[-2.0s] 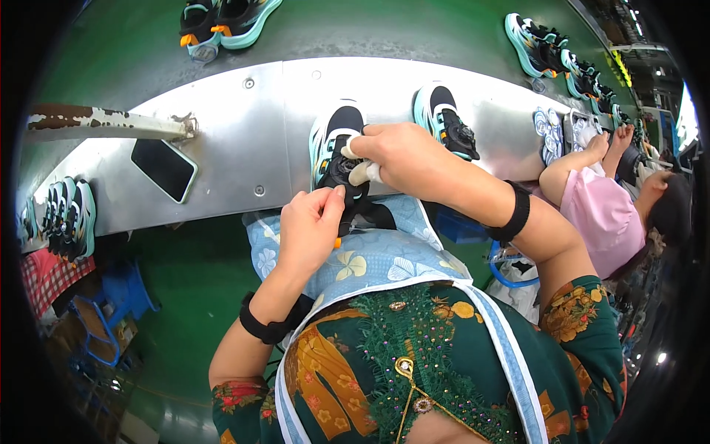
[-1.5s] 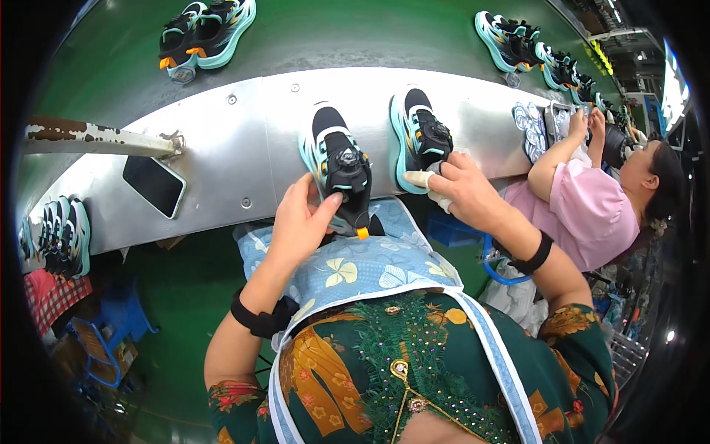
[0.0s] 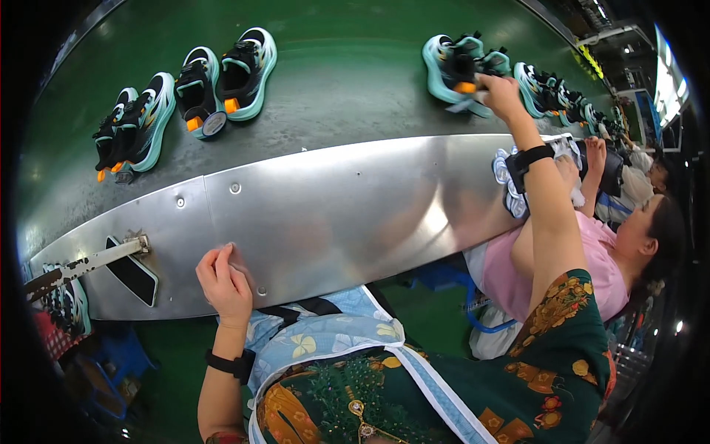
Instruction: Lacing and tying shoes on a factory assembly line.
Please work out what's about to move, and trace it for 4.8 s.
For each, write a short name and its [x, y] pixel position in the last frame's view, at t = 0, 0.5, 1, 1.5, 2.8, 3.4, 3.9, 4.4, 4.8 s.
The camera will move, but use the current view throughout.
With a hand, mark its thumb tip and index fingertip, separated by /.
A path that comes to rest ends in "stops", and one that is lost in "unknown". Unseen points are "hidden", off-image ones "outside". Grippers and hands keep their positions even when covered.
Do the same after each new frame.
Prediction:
black and mint sneaker: [449, 70] [391, 87] [227, 240] stops
black and mint sneaker: [488, 78] [430, 100] [270, 302] [276, 283] [270, 278] [272, 277] stops
left hand: [228, 269]/[229, 248] [242, 260]/[235, 239] [212, 306]/[214, 295] [256, 296]/[260, 298] [290, 300]/[287, 296] [297, 300]/[295, 298] [298, 301]/[292, 300] [290, 298]/[303, 306] [285, 292]/[297, 305]
right hand: [480, 98]/[476, 86] [397, 112]/[396, 93] [318, 294]/[286, 265] [300, 296]/[262, 278] [277, 298]/[279, 276] [285, 300]/[279, 274] [286, 285]/[273, 262] [295, 287]/[274, 262] [288, 301]/[274, 281]

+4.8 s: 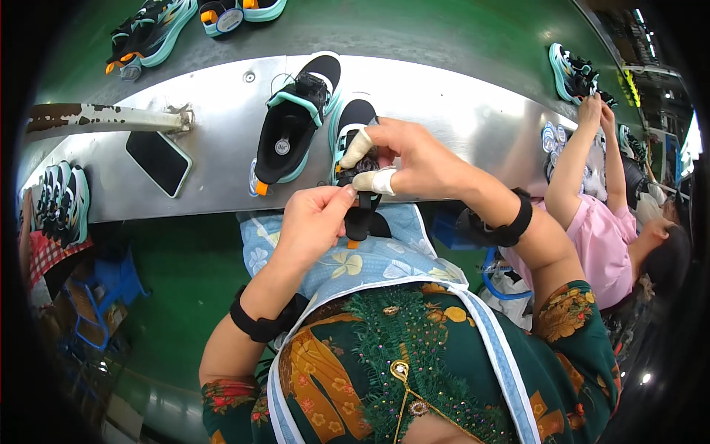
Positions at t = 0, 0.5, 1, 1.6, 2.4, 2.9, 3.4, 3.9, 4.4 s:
black and mint sneaker: [296, 119] [296, 119] [296, 119] [290, 119] [322, 171] stops
black and mint sneaker: [356, 161] [355, 162] [358, 160] [377, 138] [437, 129] stops
left hand: [349, 185]/[355, 205] [352, 184]/[356, 207] [350, 182]/[353, 204] [266, 128]/[263, 101] [277, 182]/[279, 184] [307, 190]/[311, 197] [320, 197]/[315, 198] [323, 204]/[310, 201] [321, 203]/[315, 203]
right hand: [359, 190]/[350, 164] [377, 181]/[347, 151] [392, 188]/[349, 161] [393, 157]/[372, 125] [339, 197]/[317, 168] [334, 184]/[327, 158] [335, 192]/[325, 164] [336, 193]/[335, 165] [330, 199]/[321, 168]

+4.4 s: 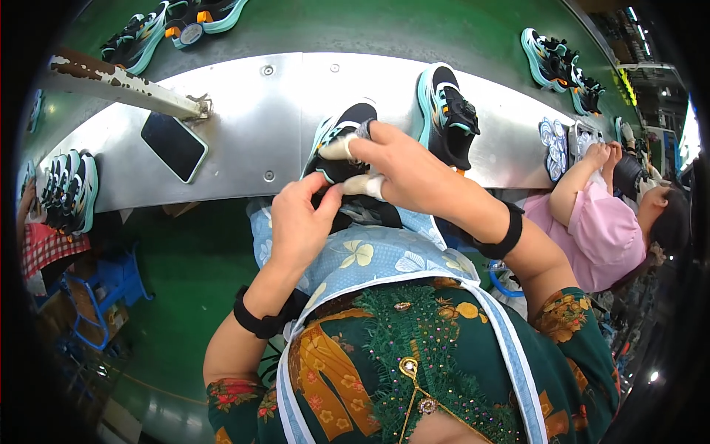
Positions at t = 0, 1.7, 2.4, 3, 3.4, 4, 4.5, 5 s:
black and mint sneaker: [338, 152] [357, 149] [381, 142] [401, 16] [389, 5] stops
black and mint sneaker: [447, 115] [447, 115] [450, 120] [443, 34] [434, 18] stops
black and mint sneaker: [539, 60] [539, 60] [539, 60] [539, 60] [519, 42] [467, 92] [346, 125] [346, 125]
black and mint sneaker: [558, 62] [558, 62] [558, 62] [558, 62] [540, 47] [505, 117] [417, 156] [411, 164]
left hand: [337, 187]/[330, 188] [369, 190]/[331, 133] [369, 168]/[348, 137] [331, 141]/[334, 118] [320, 148]/[330, 125] [341, 146]/[342, 119] [354, 180]/[360, 166] [390, 185]/[389, 175]
right hand: [347, 179]/[340, 149] [364, 179]/[352, 148] [462, 178]/[430, 152] [422, 40]/[420, 24] [524, 55]/[525, 34] [487, 137]/[491, 121] [459, 183]/[439, 159] [430, 165]/[410, 130]

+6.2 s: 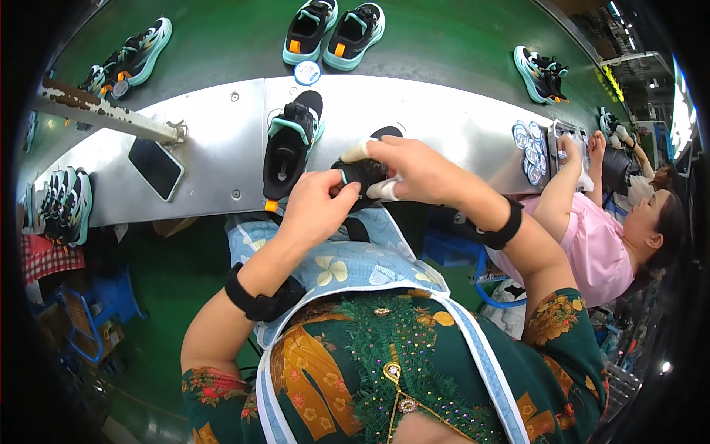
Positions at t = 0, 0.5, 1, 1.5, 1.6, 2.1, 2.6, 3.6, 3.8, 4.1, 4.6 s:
black and mint sneaker: [291, 144] [291, 144] [291, 144] [291, 144] [291, 144] [291, 144] [291, 144] [291, 144] [291, 144] [298, 169] [296, 158]
left hand: [358, 186]/[347, 197] [353, 173]/[356, 185] [356, 180]/[358, 191] [356, 183]/[355, 192] [356, 183]/[355, 192] [355, 182]/[354, 191] [353, 178]/[355, 192] [338, 181]/[340, 188] [262, 157]/[259, 145] [268, 149]/[270, 150] [296, 173]/[294, 191]
right hand: [378, 183]/[355, 156] [368, 161]/[358, 139] [370, 164]/[367, 138] [364, 168]/[373, 146] [368, 166]/[369, 138] [363, 169]/[362, 143] [363, 175]/[354, 148] [387, 166]/[360, 131] [347, 127]/[323, 87] [316, 168]/[285, 144] [319, 168]/[285, 146]

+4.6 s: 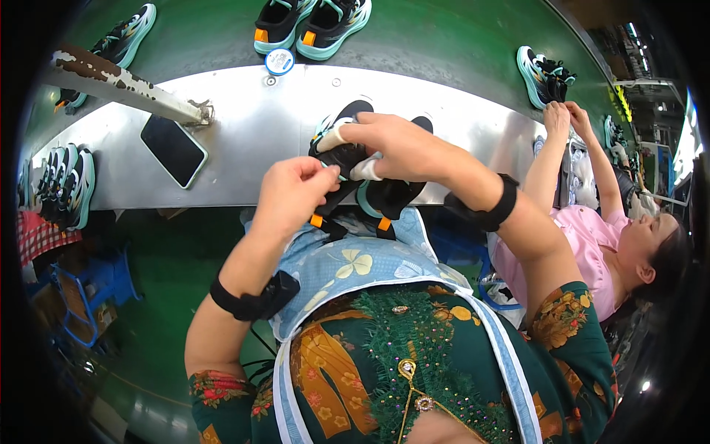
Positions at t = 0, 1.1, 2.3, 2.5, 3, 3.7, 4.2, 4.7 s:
black and mint sneaker: [338, 155] [336, 153] [338, 149] [339, 149] [335, 149] [332, 150] [334, 156] [338, 109]
black and mint sneaker: [396, 183] [396, 183] [396, 183] [396, 183] [396, 183] [396, 183] [396, 183] [393, 101]
left hand: [338, 172]/[333, 189] [338, 178]/[332, 185] [334, 179]/[331, 185] [334, 179]/[332, 186] [336, 180]/[335, 190] [332, 179]/[333, 190] [327, 186]/[324, 183] [296, 161]/[292, 145]
right hand: [362, 168]/[330, 143] [343, 160]/[343, 134] [350, 170]/[333, 141] [347, 157]/[339, 135] [347, 163]/[332, 139] [347, 167]/[327, 141] [389, 188]/[360, 152] [383, 124]/[374, 116]

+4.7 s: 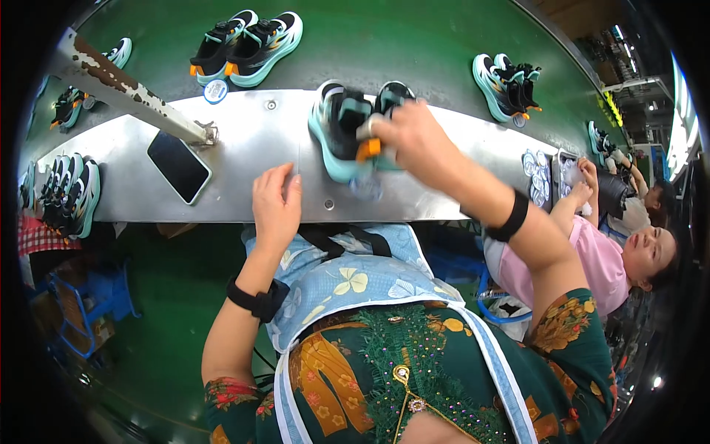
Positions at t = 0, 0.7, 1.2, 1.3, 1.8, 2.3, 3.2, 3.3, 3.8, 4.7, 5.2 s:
black and mint sneaker: [339, 130] [314, 41] stops
black and mint sneaker: [390, 122] [354, 34] stops
black and mint sneaker: [493, 88] [489, 83] [422, 109] [386, 126] [321, 145] stops
black and mint sneaker: [517, 87] [513, 80] [472, 122] [454, 136] [394, 190] [392, 198] [371, 186] stops
left hand: [299, 180]/[296, 165] [292, 185]/[291, 159] [348, 180]/[328, 147] [364, 180]/[341, 141] [358, 229]/[359, 227] [348, 189]/[348, 191] [364, 212]/[367, 219] [365, 213]/[367, 220] [367, 211]/[369, 219] [372, 214]/[374, 222] [367, 209]/[375, 227]
right hand: [381, 144]/[372, 137] [513, 109]/[508, 92] [434, 149]/[436, 124] [397, 183]/[396, 158] [423, 198]/[399, 159] [392, 216]/[377, 190] [372, 194]/[361, 169] [372, 189]/[361, 165] [370, 201]/[366, 177] [378, 206]/[371, 184] [377, 196]/[369, 173]

